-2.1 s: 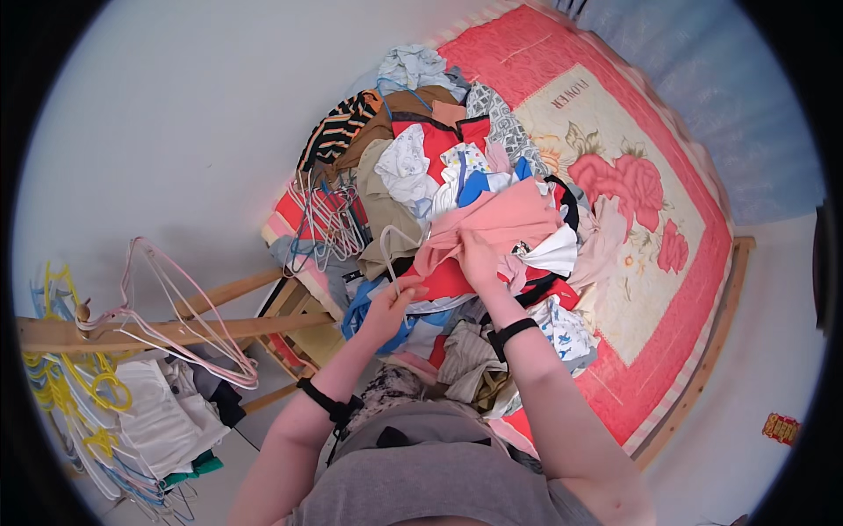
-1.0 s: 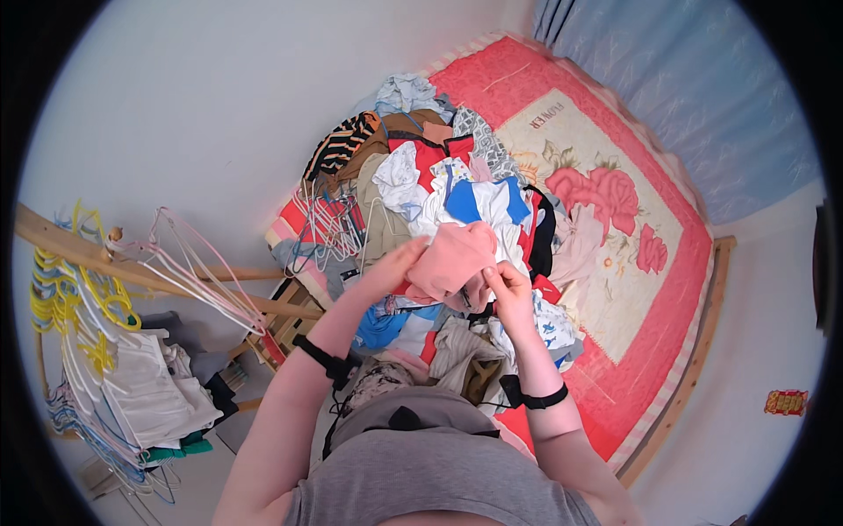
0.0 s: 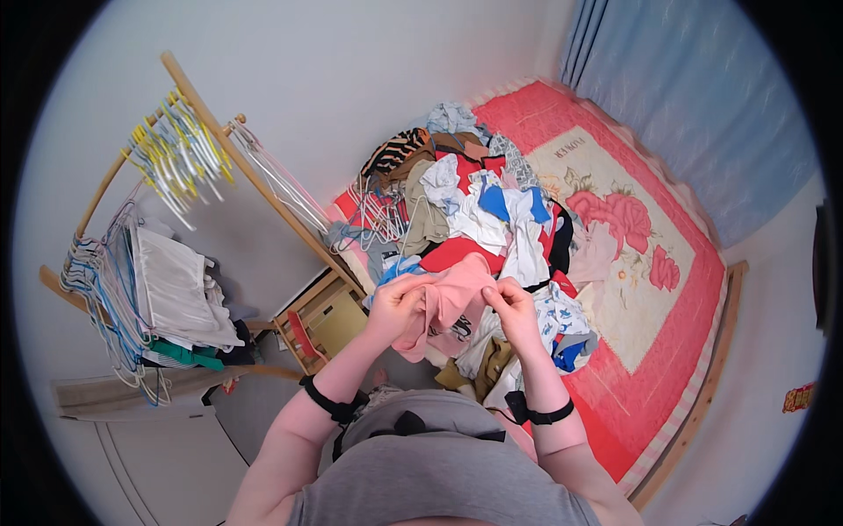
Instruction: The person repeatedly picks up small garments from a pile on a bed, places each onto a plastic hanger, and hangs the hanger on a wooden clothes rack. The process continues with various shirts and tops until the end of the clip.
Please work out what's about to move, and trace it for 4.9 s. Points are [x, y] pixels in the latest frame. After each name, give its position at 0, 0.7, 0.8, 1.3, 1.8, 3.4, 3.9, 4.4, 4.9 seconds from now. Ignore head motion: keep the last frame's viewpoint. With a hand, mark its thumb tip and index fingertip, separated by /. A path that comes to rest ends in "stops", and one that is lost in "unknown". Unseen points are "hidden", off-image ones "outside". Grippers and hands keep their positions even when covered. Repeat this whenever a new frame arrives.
pink printed T-shirt: [445, 305] [290, 314] [273, 325] [267, 314] [282, 308] [235, 328] [254, 317] [238, 306] [231, 311]
yellow hanger with white arms: hidden hidden hidden hidden hidden [206, 141] [229, 128] [201, 127] [214, 132]
left hand: [420, 291]/[431, 282] [284, 315]/[287, 300] [270, 309]/[261, 283] [279, 313]/[284, 303] [245, 288]/[250, 284] [211, 299]/[211, 290] [224, 290]/[224, 279] [217, 271]/[212, 248] [215, 241]/[208, 208]
right hand: [485, 290]/[485, 300] [293, 286]/[290, 261] [274, 282]/[271, 252] [219, 303]/[208, 287] [279, 217]/[280, 205] [219, 193]/[217, 184] [246, 170]/[245, 158] [230, 146]/[226, 127] [241, 177]/[236, 160]

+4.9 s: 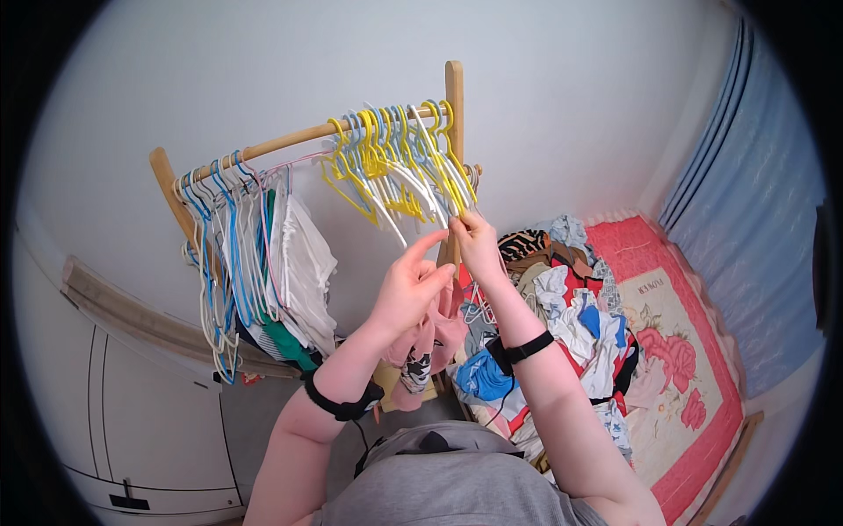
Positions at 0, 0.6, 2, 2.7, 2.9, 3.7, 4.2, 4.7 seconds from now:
pink printed T-shirt: [428, 339] [452, 312] [430, 297] [433, 293] [434, 295] [431, 291] [427, 291] [409, 293]
yellow hanger with white arms: [445, 164] [452, 171] [431, 160] [420, 164] [421, 163] [418, 160] [424, 159] [438, 180]
left hand: [450, 270]/[443, 235] [463, 227]/[470, 217] [406, 202]/[423, 204] [415, 183]/[430, 194] [412, 184]/[426, 192] [415, 186]/[425, 191] [405, 191]/[417, 197] [389, 201]/[397, 210]
right hand: [454, 220]/[453, 202] [455, 235]/[454, 225] [434, 208]/[428, 198] [440, 209]/[434, 205] [440, 208]/[435, 204] [435, 206]/[430, 203] [429, 198]/[425, 195] [456, 225]/[454, 225]

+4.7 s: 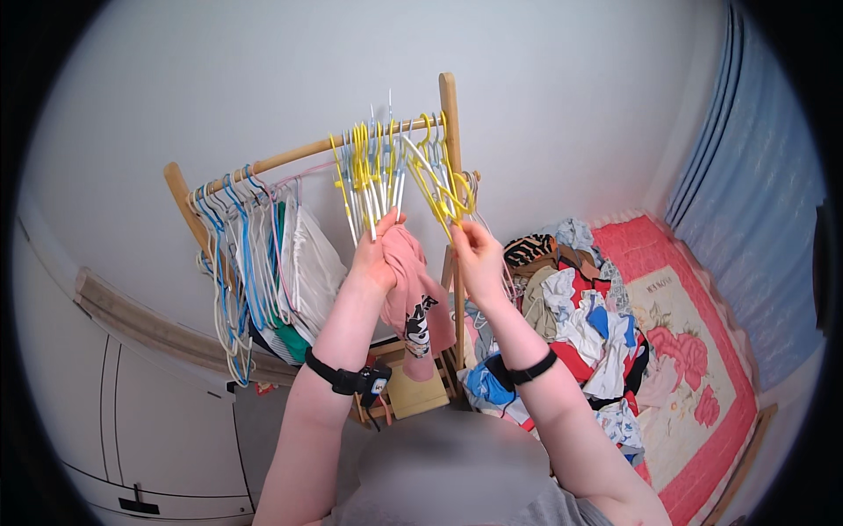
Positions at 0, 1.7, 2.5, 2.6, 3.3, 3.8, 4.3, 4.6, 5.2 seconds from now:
pink printed T-shirt: [414, 296] [430, 350] [454, 363] [456, 364] [459, 368] [468, 375] [461, 375] [448, 369] [444, 373]
yellow hanger with white arms: [437, 187] [505, 279] [507, 342] [508, 341] [482, 352] [473, 353] [461, 346] [448, 349] [424, 341]
bunch of yellow, blue and white hangers: [370, 174] [306, 198] stops
left hand: [391, 209]/[400, 217] [418, 303]/[424, 300] [435, 341]/[447, 332] [435, 341]/[447, 331] [457, 355]/[477, 338] [452, 362]/[465, 336] [437, 354]/[446, 329] [434, 352]/[442, 332] [406, 346]/[412, 329]
right hand: [456, 228]/[454, 228] [521, 294]/[516, 291] [530, 352]/[528, 343] [530, 351]/[528, 342] [500, 360]/[496, 353] [538, 323]/[527, 327] [567, 305]/[542, 289] [531, 306]/[511, 303] [493, 327]/[495, 328]

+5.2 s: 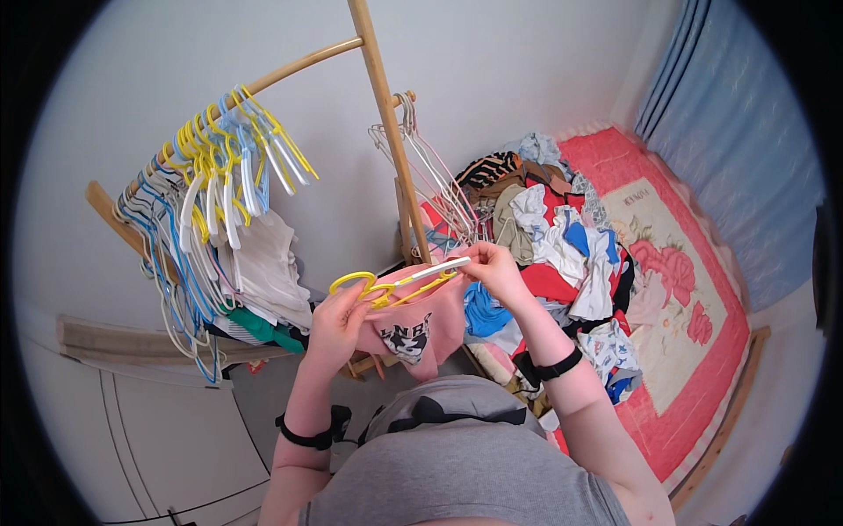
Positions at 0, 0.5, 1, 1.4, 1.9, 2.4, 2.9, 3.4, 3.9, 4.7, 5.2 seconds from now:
pink printed T-shirt: [412, 322] [423, 286] [427, 301] [418, 296] [387, 207] [407, 205] [368, 167] stops
yellow hanger with white arms: [382, 292] [397, 283] [395, 271] [401, 235] [368, 122] [382, 124] [347, 88] stops
white T-shirt with blue sleeves: [593, 243] [593, 243] [593, 243] [593, 243] [593, 243] [593, 243] [593, 243] [593, 243] [593, 243] [594, 236] [515, 271]
left hand: [361, 304]/[364, 283] [383, 297]/[387, 279] [376, 289]/[373, 256] [345, 266]/[337, 244] [345, 261]/[337, 237] [338, 257]/[338, 238] [364, 253]/[366, 233] [413, 260]/[416, 240] [473, 291]/[478, 276] [501, 304]/[501, 283] [503, 281]/[498, 263]
right hand: [457, 263]/[460, 264] [448, 269]/[457, 269] [465, 261]/[469, 257] [475, 236]/[475, 235] [430, 133]/[433, 128] [440, 134]/[445, 129] [391, 111]/[387, 90] [438, 241]/[440, 214] [558, 284]/[562, 279] [565, 266]/[560, 265] [531, 274]/[514, 259]

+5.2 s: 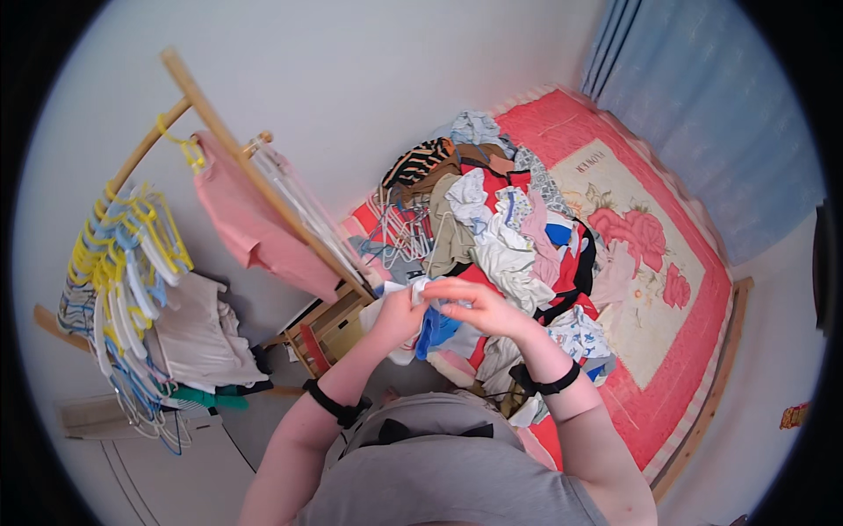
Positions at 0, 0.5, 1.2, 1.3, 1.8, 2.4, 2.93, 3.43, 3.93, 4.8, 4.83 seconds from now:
white T-shirt with blue sleeves: [421, 320] [325, 365] [282, 386] [279, 387] [248, 381] [232, 360] [207, 394] [244, 379] [248, 368] stops
yellow plastic hanger: [151, 224] [151, 224] [151, 224] [151, 224] [151, 224] [151, 224] [151, 211] [200, 213] [276, 319] [254, 342] [251, 343]
left hand: [429, 307]/[423, 285] [289, 306]/[297, 290] [286, 352]/[284, 342] [275, 349]/[278, 343] [258, 347]/[249, 348] [212, 337]/[217, 323] [213, 336]/[222, 332] [229, 324]/[237, 313] [252, 323]/[261, 312] [266, 335]/[263, 311] [265, 335]/[262, 313]
right hand: [448, 310]/[428, 294] [388, 341]/[370, 326] [310, 356]/[303, 339] [314, 351]/[304, 333] [301, 340]/[302, 333] [250, 284]/[258, 280] [181, 213]/[192, 218] [278, 218]/[290, 225] [356, 305]/[362, 304] [325, 325]/[325, 330] [323, 328]/[322, 336]

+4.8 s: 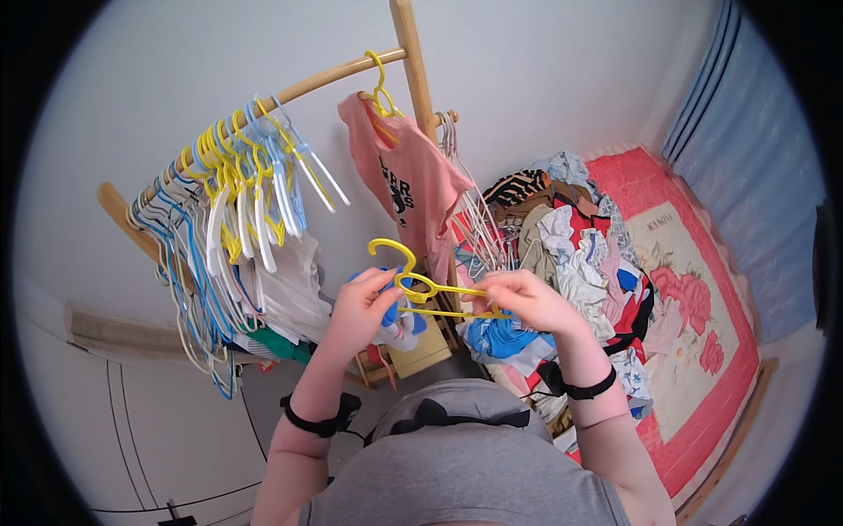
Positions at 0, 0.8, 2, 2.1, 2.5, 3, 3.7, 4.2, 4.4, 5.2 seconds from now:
white T-shirt with blue sleeves: [398, 316] [428, 308] [444, 306] [443, 306] [433, 312] [448, 314] [393, 201] [402, 203] [413, 197] [401, 158]
yellow plastic hanger: [416, 287] [411, 283] [411, 281] [413, 282] [414, 288] [413, 258] [371, 111] [386, 103] [405, 98] [400, 94]
light blue hanger with white arms: [299, 145] [299, 145] [299, 145] [299, 145] [299, 145] [299, 145] [299, 145] [299, 145] [299, 145] [319, 114]
left hand: [398, 292]/[400, 271] [383, 291]/[378, 290] [384, 289]/[384, 278] [390, 289]/[390, 277] [392, 291]/[390, 280] [367, 268]/[367, 250] [383, 287]/[381, 264] [386, 290]/[386, 268] [386, 291]/[386, 269] [378, 298]/[378, 274]
right hand: [485, 291]/[469, 302] [489, 291]/[497, 283] [510, 278]/[503, 251] [500, 283]/[494, 256] [496, 278]/[490, 246] [480, 274]/[474, 259] [423, 139]/[416, 116] [421, 129]/[408, 115] [440, 132]/[432, 110] [351, 155]/[362, 156]

